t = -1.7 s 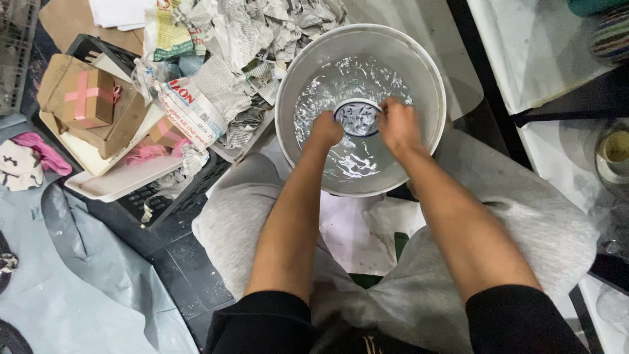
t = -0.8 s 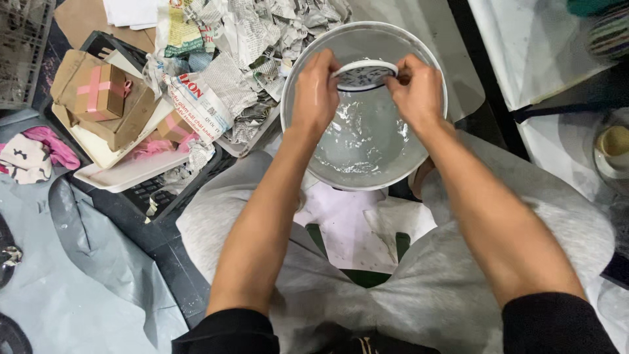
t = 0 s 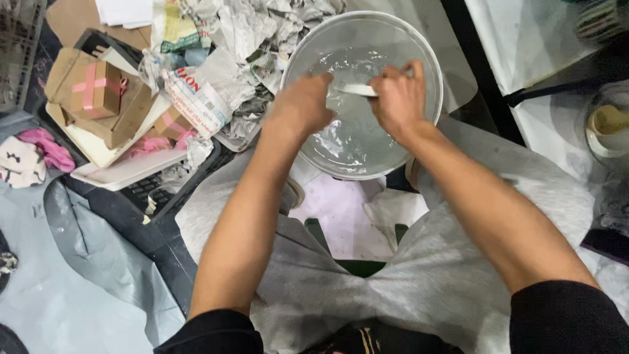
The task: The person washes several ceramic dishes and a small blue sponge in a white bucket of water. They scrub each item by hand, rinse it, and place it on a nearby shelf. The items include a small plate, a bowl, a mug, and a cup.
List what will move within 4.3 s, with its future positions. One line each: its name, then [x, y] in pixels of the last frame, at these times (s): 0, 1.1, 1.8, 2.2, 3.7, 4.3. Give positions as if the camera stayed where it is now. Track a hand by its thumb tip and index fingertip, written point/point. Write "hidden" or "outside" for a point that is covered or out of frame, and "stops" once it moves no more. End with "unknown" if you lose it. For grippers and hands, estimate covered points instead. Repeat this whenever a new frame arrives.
small blue-and-white floral plate: [357, 89] [393, 68] [499, 24] [521, 37] [523, 42] [523, 42]
cream bowl with brown ribbed underside: hidden hidden hidden [344, 101] hidden [347, 125]
left hand: [331, 117]/[329, 79] [354, 82]/[357, 84] [465, 25]/[461, 41] [493, 43]/[464, 49] [324, 126]/[317, 132] [339, 122]/[332, 120]
right hand: [372, 98]/[367, 91] [387, 71]/[386, 67] [338, 168]/[331, 144] [348, 168]/[344, 156] [336, 127]/[351, 126] [347, 111]/[365, 110]

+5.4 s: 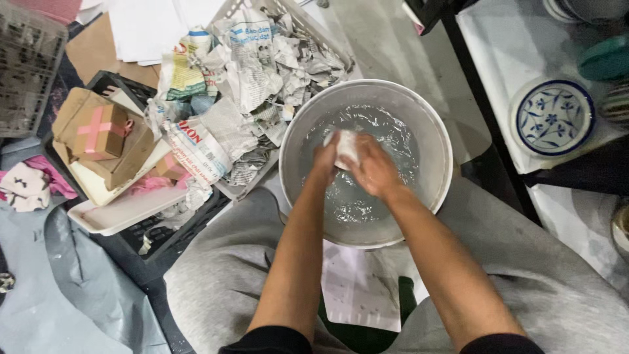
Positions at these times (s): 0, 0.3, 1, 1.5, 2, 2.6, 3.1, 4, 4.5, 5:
cream bowl with brown ribbed underside: [347, 148] [352, 146] [353, 147] [350, 146] [343, 143] [352, 134] [369, 116] [348, 146] [363, 150] [368, 149]
left hand: [335, 130]/[344, 136] [336, 125]/[348, 134] [338, 136]/[342, 141] [341, 127]/[347, 134] [326, 129]/[331, 139] [330, 124]/[339, 130] [341, 100]/[353, 107] [328, 151]/[340, 134] [346, 162]/[328, 119] [356, 177]/[336, 152]
right hand: [341, 158]/[356, 131] [341, 162]/[341, 137] [354, 137]/[370, 128] [350, 150]/[350, 142] [342, 151]/[344, 139] [364, 131]/[362, 131] [384, 119]/[381, 110] [374, 185]/[374, 131] [368, 161]/[369, 144] [375, 149]/[380, 136]

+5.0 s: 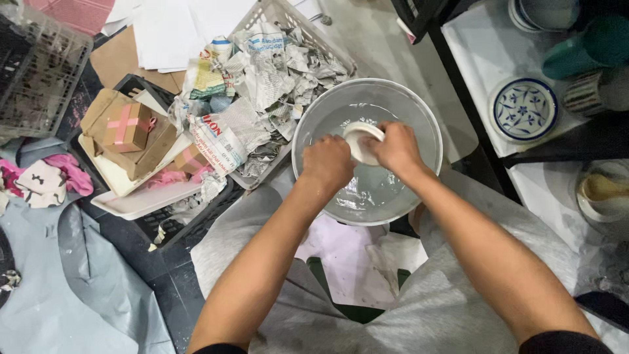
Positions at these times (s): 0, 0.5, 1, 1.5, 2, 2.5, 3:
cream bowl with brown ribbed underside: [364, 143] [369, 139] [384, 122] [380, 135] [357, 98] [488, 101] [502, 105]
left hand: [354, 166]/[336, 146] [349, 157]/[338, 125] [365, 130]/[354, 103] [363, 129]/[361, 110] [333, 93]/[331, 81] [465, 91]/[461, 71] [486, 89]/[481, 75]
right hand: [369, 143]/[373, 133] [371, 144]/[377, 128] [389, 133]/[394, 115] [375, 125]/[379, 123] [392, 176]/[376, 163] [361, 186]/[355, 160] [350, 192]/[347, 177]

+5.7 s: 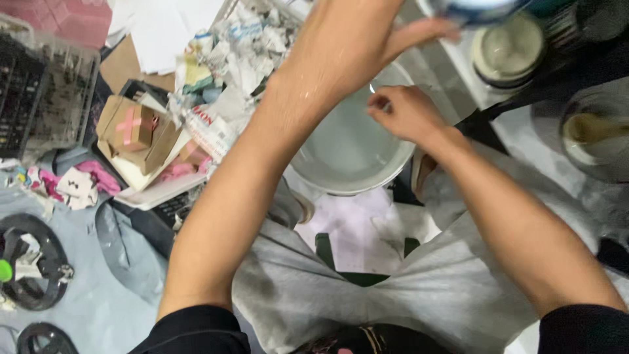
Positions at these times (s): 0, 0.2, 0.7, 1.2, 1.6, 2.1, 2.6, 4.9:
small brown cup: hidden [325, 40] [323, 116] [326, 125] [332, 133] [322, 136] hidden [309, 205]
blue-and-white ceramic cup: [482, 10] [370, 60] [350, 126] [352, 129] [359, 145] [346, 123] hidden [339, 208]
left hand: [417, 55]/[388, 21] [363, 100]/[349, 65] [348, 145]/[338, 127] [344, 137]/[344, 133] [345, 146]/[346, 139] [339, 135]/[342, 128] [327, 127]/[331, 124] unknown
right hand: [372, 117]/[374, 108] [369, 137]/[369, 125] [357, 145]/[352, 136] [355, 154]/[347, 143] [354, 161]/[348, 152] [365, 133]/[358, 125] [369, 129]/[358, 120] [544, 46]/[542, 49]

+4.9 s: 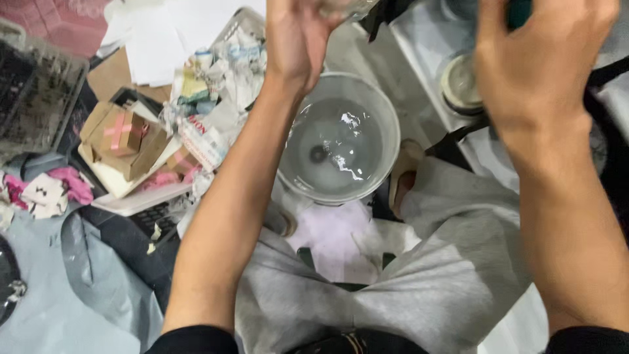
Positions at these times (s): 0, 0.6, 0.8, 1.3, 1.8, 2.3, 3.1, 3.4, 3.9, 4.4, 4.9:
clear drinking glass: hidden [299, 132] [303, 148] [304, 144] hidden hidden hidden hidden hidden hidden hidden
small glass with blue print: hidden [327, 125] [332, 133] [325, 140] [338, 148] [325, 143] [319, 124] [325, 128] [320, 138] [315, 137] [303, 129]
right hand: [493, 28]/[493, 25] [330, 137]/[329, 118] [331, 143]/[332, 129] [334, 154]/[336, 145] [344, 153]/[341, 152] [327, 145]/[335, 144] [336, 112]/[328, 118] [341, 109]/[319, 116] [316, 128]/[329, 131] [326, 124]/[330, 148] [304, 134]/[310, 137]

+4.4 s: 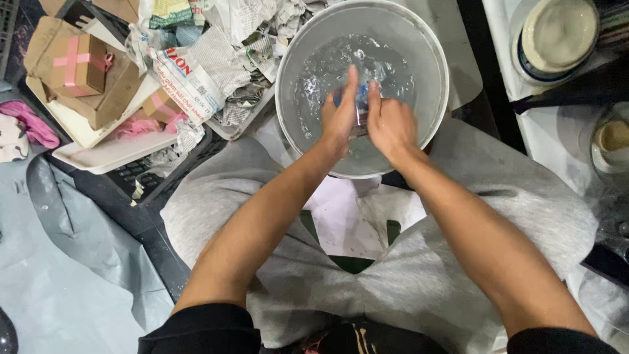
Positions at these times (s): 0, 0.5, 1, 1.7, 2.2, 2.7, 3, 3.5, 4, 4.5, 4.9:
small glass with blue print: [356, 104] [343, 95] [354, 110] [359, 119] [362, 113] [352, 125] [354, 118] [355, 127] [359, 121] [368, 107] [362, 86]
left hand: [351, 72]/[355, 87] [330, 74]/[342, 82] [334, 96]/[344, 99] [349, 107]/[351, 119] [354, 104]/[360, 123] [357, 102]/[350, 121] [343, 104]/[347, 117] [346, 107]/[345, 112] [344, 103]/[352, 128] [362, 119]/[359, 121] [372, 111]/[353, 82]
right hand: [375, 90]/[372, 118] [349, 108]/[355, 110] [339, 137]/[331, 128] [353, 132]/[355, 127] [353, 131]/[347, 129] [349, 142]/[348, 134] [353, 119]/[361, 119] [351, 124]/[346, 123] [352, 111]/[373, 102] [353, 110]/[378, 97] [349, 88]/[364, 68]

